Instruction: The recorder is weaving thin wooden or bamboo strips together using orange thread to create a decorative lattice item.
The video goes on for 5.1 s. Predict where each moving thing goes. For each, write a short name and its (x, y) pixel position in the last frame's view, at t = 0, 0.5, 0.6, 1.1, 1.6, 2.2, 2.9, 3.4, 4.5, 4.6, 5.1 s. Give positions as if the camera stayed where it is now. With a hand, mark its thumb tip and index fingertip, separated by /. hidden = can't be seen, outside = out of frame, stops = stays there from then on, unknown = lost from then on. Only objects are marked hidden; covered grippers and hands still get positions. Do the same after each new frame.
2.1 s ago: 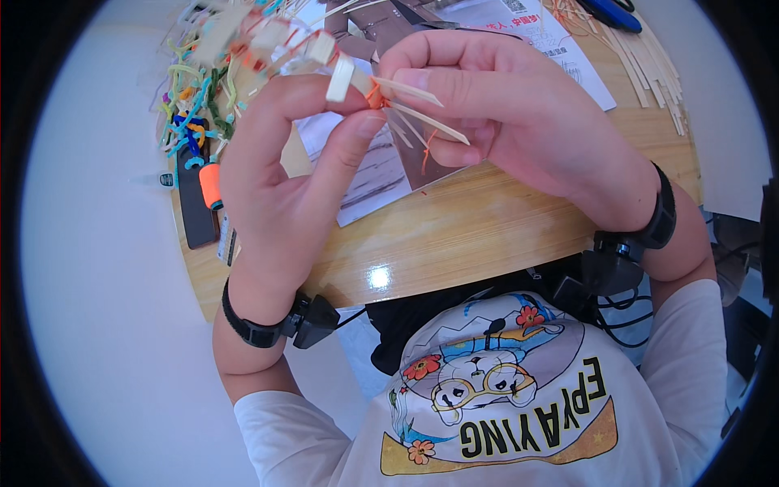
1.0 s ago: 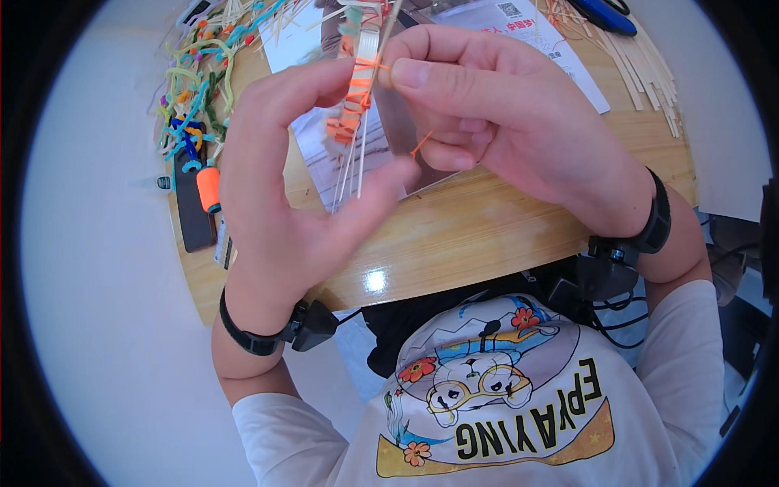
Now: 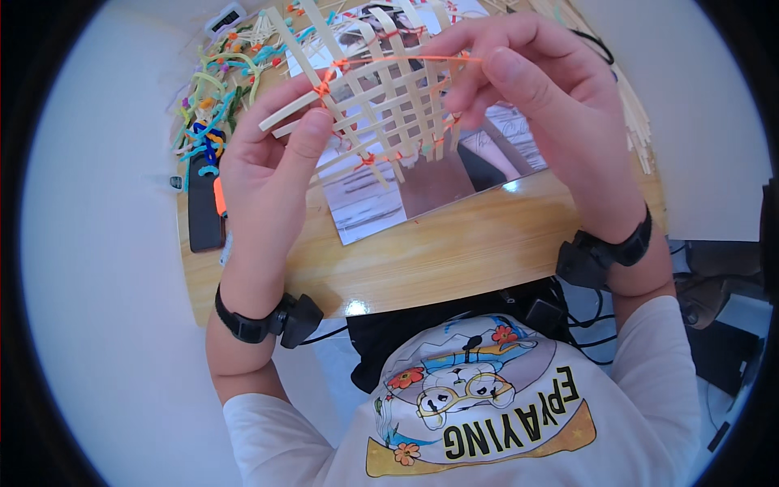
woven bamboo lattice: (387, 100) (407, 142) (406, 154) (393, 220) (409, 186) (469, 140) (463, 174) (467, 181) (456, 156) stops
length of orange thread: (408, 57) (434, 178) (434, 198) (437, 250) (429, 198) (456, 38) (466, 62) (468, 106) (462, 88) stops
left hand: (315, 120)/(310, 77) (369, 181)/(374, 159) (374, 196)/(380, 177) (385, 283)/(414, 243) (381, 211)/(381, 188) (450, 52)/(438, 47) (452, 70)/(452, 52) (435, 84)/(435, 70) (429, 80)/(426, 89) (426, 80)/(426, 87) (431, 99)/(432, 90)
right hand: (486, 49)/(463, 54) (491, 129)/(466, 153) (465, 172)/(452, 184) (455, 243)/(451, 241) (452, 153)/(426, 162) (465, 11)/(453, 21) (470, 48)/(450, 54) (474, 48)/(451, 56) (485, 73)/(478, 69) (481, 79)/(475, 74) (479, 75)/(473, 68)

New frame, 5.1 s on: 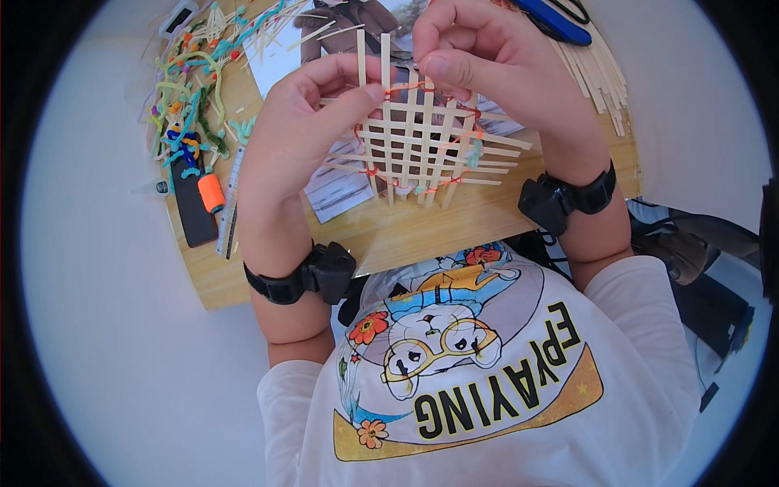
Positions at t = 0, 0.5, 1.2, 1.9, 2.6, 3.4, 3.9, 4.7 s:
woven bamboo lattice: (417, 139) (411, 136) (416, 149) (421, 146) (421, 152) (421, 160) (429, 167) (418, 163)
length of orange thread: (411, 85) (420, 61) (409, 61) (393, 59) (400, 38) (391, 57) (395, 65) (399, 79)
left hand: (382, 89)/(385, 75) (400, 77)/(379, 36) (406, 81)/(393, 63) (393, 77)/(387, 61) (398, 78)/(374, 40) (380, 56)/(380, 48) (380, 66)/(383, 65) (377, 81)/(374, 72)
right hand: (426, 67)/(420, 59) (430, 37)/(419, 40) (411, 55)/(400, 58) (408, 55)/(396, 60) (411, 59)/(395, 62) (404, 70)/(388, 75) (406, 72)/(403, 68) (403, 78)/(398, 84)

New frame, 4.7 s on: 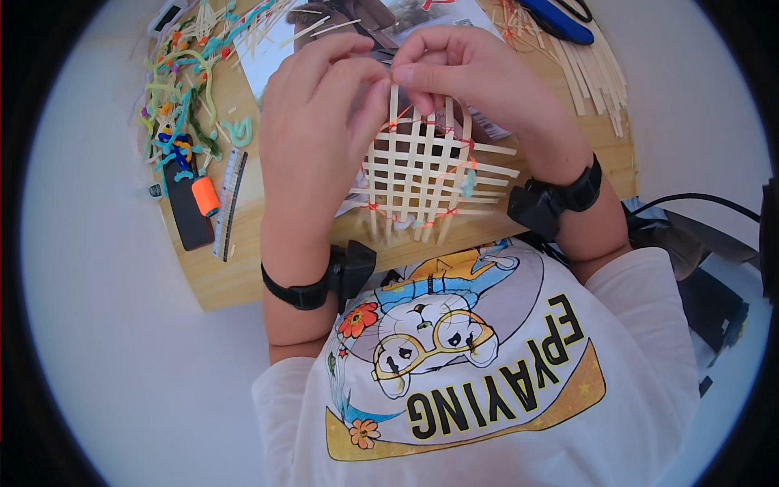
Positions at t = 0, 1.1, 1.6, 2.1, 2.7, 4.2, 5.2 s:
woven bamboo lattice: (416, 168) (413, 169) (422, 170) (426, 164) (426, 160) (417, 139) (411, 139)
length of orange thread: (397, 80) (396, 111) (405, 120) (403, 87) (402, 73) (384, 71) (378, 57)
left hand: (373, 83)/(370, 73) (384, 110)/(377, 60) (394, 106)/(388, 82) (393, 102)/(391, 103) (379, 99)/(383, 94) (365, 75)/(367, 74) (357, 72)/(358, 73)
right hand: (401, 80)/(395, 85) (393, 78)/(388, 85) (396, 82)/(383, 81) (406, 59)/(393, 62) (412, 63)/(397, 73) (392, 78)/(379, 72) (389, 80)/(373, 74)

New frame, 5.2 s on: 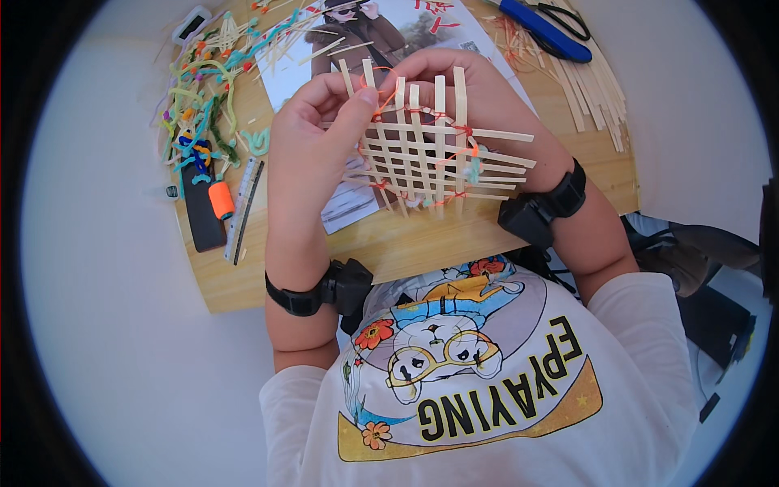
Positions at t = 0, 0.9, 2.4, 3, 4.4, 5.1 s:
woven bamboo lattice: (417, 152) (424, 148) (428, 139) (431, 141) (442, 146) (446, 150)
length of orange thread: (388, 75) (381, 100) (389, 98) (391, 102) (428, 84) (436, 93)
left hand: (369, 89)/(371, 90) (371, 94)/(372, 82) (371, 101)/(374, 81) (375, 106)/(376, 82) (389, 117)/(391, 100) (389, 134)/(389, 106)
right hand: (398, 97)/(383, 91) (406, 109)/(396, 112) (421, 63)/(410, 76) (420, 67)/(412, 74) (476, 15)/(479, 25) (522, 25)/(515, 27)

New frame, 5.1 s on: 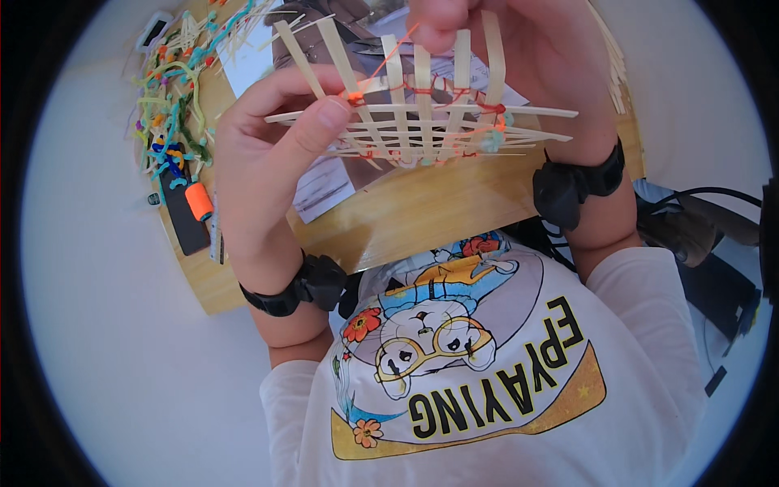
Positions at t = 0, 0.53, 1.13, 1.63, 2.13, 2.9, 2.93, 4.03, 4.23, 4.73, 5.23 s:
woven bamboo lattice: (420, 122) (370, 82) (356, 77) (408, 135) (408, 135) (398, 147) stops
length of orange thread: (386, 58) (358, 70) (334, 83) (363, 97) (359, 71) (399, 89) (403, 92) (362, 99) stops
left hand: (341, 114)/(343, 81) (320, 85)/(303, 54) (304, 65)/(285, 44) (308, 56)/(288, 31) (361, 87)/(353, 66) (391, 91)/(390, 80) (395, 95)/(394, 85) (356, 103)/(349, 95) (348, 106)/(339, 95) (353, 106)/(339, 95) (359, 108)/(349, 98)
right hand: outside (496, 120)/(496, 107) (416, 132)/(408, 132) (370, 50)/(369, 48) (363, 48)/(359, 49) (365, 65)/(389, 93) (369, 73)/(390, 96) (379, 94)/(347, 77) (369, 102)/(341, 83) (374, 102)/(340, 85) (374, 97)/(343, 80)

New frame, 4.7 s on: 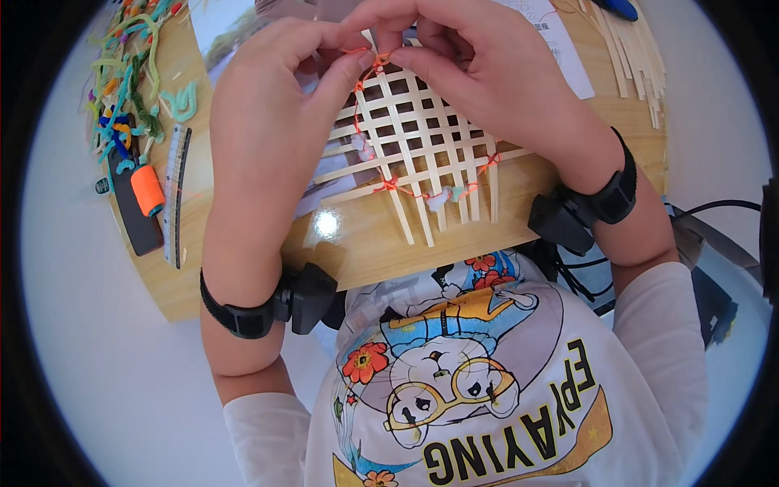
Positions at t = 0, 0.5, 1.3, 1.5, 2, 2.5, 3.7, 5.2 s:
length of orange thread: (379, 57) (379, 56) (376, 57) (379, 57) (382, 55) (395, 73) (353, 70) (364, 62)
left hand: (362, 62)/(344, 46) (371, 66)/(357, 51) (364, 69)/(353, 57) (360, 67)/(347, 51) (352, 60)/(337, 59) (369, 105)/(360, 99) (335, 83)/(322, 74) (349, 76)/(337, 65)
right hand: (399, 58)/(354, 27) (399, 52)/(359, 21) (392, 55)/(351, 22) (391, 55)/(352, 22) (401, 49)/(367, 19) (400, 39)/(428, 46) (377, 66)/(387, 56) (381, 64)/(384, 52)

